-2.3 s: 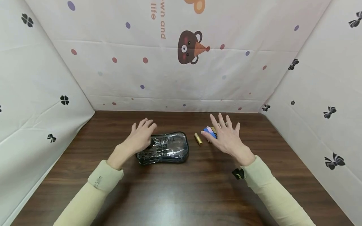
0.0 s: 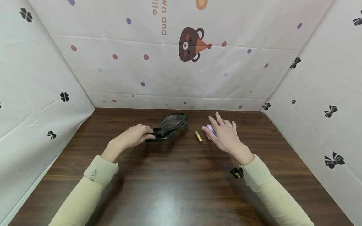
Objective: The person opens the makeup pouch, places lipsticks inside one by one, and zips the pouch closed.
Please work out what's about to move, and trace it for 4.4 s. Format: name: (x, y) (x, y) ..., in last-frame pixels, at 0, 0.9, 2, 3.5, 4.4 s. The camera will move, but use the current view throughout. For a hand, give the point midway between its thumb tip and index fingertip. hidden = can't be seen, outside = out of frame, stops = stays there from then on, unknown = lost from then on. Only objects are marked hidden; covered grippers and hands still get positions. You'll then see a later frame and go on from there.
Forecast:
clear makeup pouch with black trim: (167, 127) (155, 132) (158, 138) stops
left hand: (154, 140) (157, 119) (166, 122) (169, 122) (170, 122)
right hand: (207, 123) (200, 119) (164, 129) (170, 131) (174, 130)

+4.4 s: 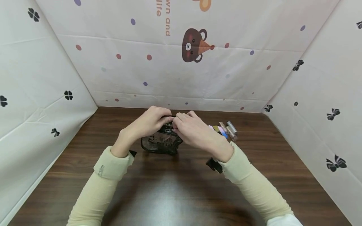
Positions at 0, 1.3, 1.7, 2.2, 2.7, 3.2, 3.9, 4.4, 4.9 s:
clear makeup pouch with black trim: (161, 137) (161, 139) (162, 139) (162, 140) (180, 136) (175, 145) stops
left hand: (172, 122) (161, 117) (162, 117) (167, 110) (167, 121) (153, 135) (153, 135) (149, 134) (148, 133)
right hand: (176, 130) (188, 122) (187, 126) (184, 124) (172, 118) (163, 135) (166, 132) (170, 132) (170, 132)

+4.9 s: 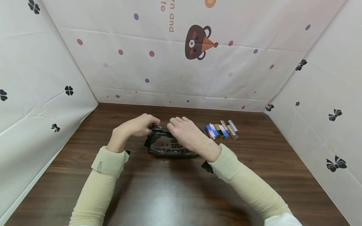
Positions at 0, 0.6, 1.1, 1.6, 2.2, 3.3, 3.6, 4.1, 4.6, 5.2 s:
clear makeup pouch with black trim: (175, 143) (171, 142) (171, 141) (170, 140) (170, 139) stops
left hand: (150, 131) (144, 129) (144, 129) (142, 128) (143, 128) (142, 126) (142, 125) stops
right hand: (173, 130) (175, 130) (174, 130) (178, 131) (178, 130) (182, 132) (184, 130) (186, 130) (191, 129) (189, 130)

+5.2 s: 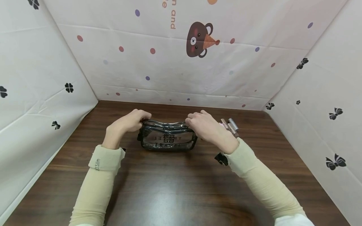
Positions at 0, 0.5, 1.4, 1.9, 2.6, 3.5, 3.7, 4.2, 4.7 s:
left hand: (140, 123) (145, 124) (172, 135) (171, 135) (168, 135) stops
right hand: (191, 128) (187, 126) (186, 129) (188, 127) (197, 124) (198, 129) (197, 126) stops

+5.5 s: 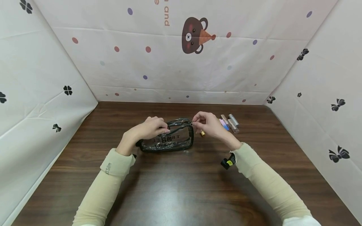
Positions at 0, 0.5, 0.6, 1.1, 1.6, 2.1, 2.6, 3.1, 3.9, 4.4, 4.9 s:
right hand: (194, 124) (192, 124) (192, 124) (195, 126) (194, 128) (192, 128) (192, 127) (192, 127) (195, 131) (197, 138) (198, 140)

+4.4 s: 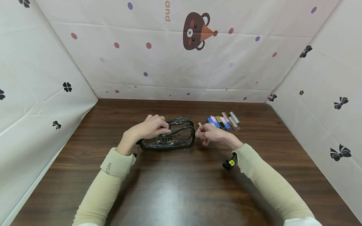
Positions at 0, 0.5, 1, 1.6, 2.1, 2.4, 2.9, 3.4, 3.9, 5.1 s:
gold lipstick tube: (201, 127) (201, 127) (201, 128) (202, 127) (196, 106) (192, 106) (178, 113) (175, 118) (173, 121) (171, 134)
left hand: (167, 135) (162, 129) (160, 129) (162, 129) (163, 127) (163, 128) (163, 126) stops
right hand: (198, 136) (199, 138) (204, 130) (204, 129) (198, 109) (193, 109) (181, 118) (176, 121) (175, 124) (193, 108)

